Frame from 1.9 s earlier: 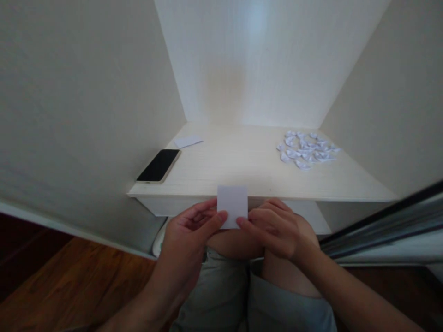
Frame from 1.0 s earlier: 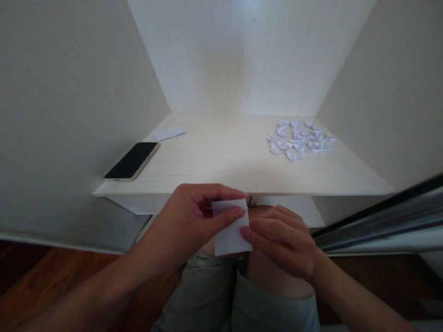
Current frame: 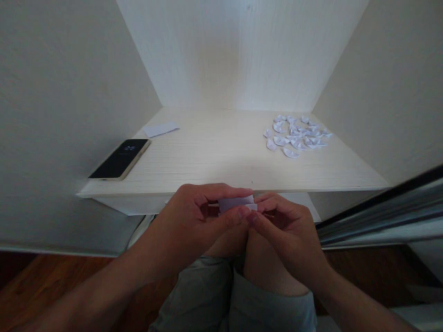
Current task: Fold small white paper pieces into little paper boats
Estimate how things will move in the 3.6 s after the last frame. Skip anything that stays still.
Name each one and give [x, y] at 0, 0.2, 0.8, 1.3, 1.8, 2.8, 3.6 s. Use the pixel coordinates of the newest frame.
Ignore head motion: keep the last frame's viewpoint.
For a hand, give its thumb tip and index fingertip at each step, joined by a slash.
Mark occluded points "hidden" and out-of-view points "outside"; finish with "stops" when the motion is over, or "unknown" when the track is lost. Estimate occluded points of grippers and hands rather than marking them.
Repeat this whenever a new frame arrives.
small white paper sheet: [237, 205] [242, 203] [249, 196] [242, 200] [234, 207] [233, 222] [231, 233]
left hand: [254, 210]/[260, 197] [254, 204]/[262, 194] [245, 197]/[251, 192] [236, 195]/[234, 195] [222, 204]/[227, 205] [222, 214]/[231, 219] [219, 223]/[221, 226]
right hand: [245, 215]/[247, 219] [246, 210]/[250, 214] [247, 205]/[255, 205] [240, 207]/[249, 205] [233, 213]/[243, 206] [236, 230]/[241, 220] [232, 241]/[242, 232]

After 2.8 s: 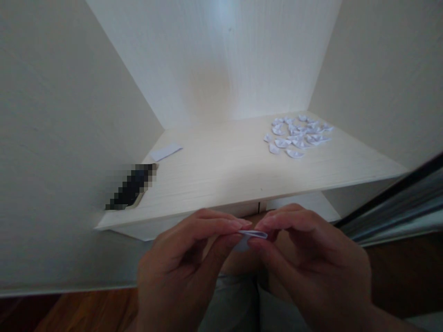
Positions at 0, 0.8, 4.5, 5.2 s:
small white paper sheet: [249, 236] [249, 248] [239, 262] [241, 264]
left hand: [237, 229]/[246, 233] [235, 239]/[238, 243] [237, 257]/[233, 254] [241, 250]/[240, 256]
right hand: [253, 245]/[257, 233] [252, 257]/[260, 247] [258, 250]/[262, 255] [251, 246]/[261, 246]

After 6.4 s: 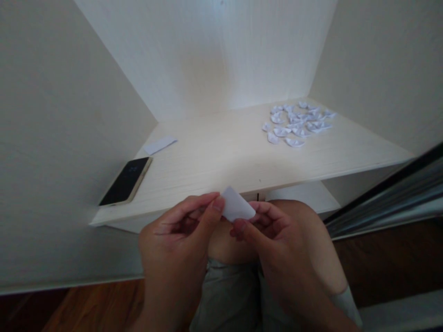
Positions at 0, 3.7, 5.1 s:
small white paper sheet: [236, 206] [252, 231] [218, 206]
left hand: [223, 198]/[220, 198] [226, 241]/[209, 237] [209, 191]/[205, 206]
right hand: [230, 222]/[237, 211] [265, 244]/[273, 247] [329, 180]/[323, 186]

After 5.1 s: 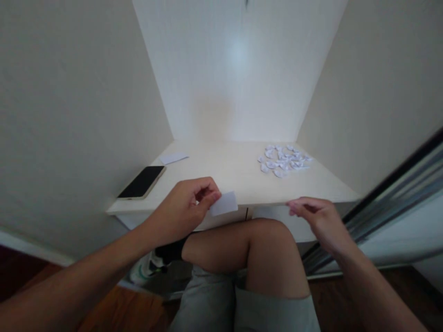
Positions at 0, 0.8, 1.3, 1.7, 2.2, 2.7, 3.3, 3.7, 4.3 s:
small white paper sheet: [223, 204] [268, 187] [264, 198] [236, 221] [225, 209] [232, 207] [235, 217] [230, 196] [227, 186]
right hand: [293, 199]/[292, 204] [268, 179]/[265, 184] [260, 191]/[260, 200] [240, 217]/[236, 224] [230, 205]/[227, 216] [236, 201]/[233, 216] [240, 212]/[233, 230] [229, 208]/[225, 195] [230, 185]/[229, 174]

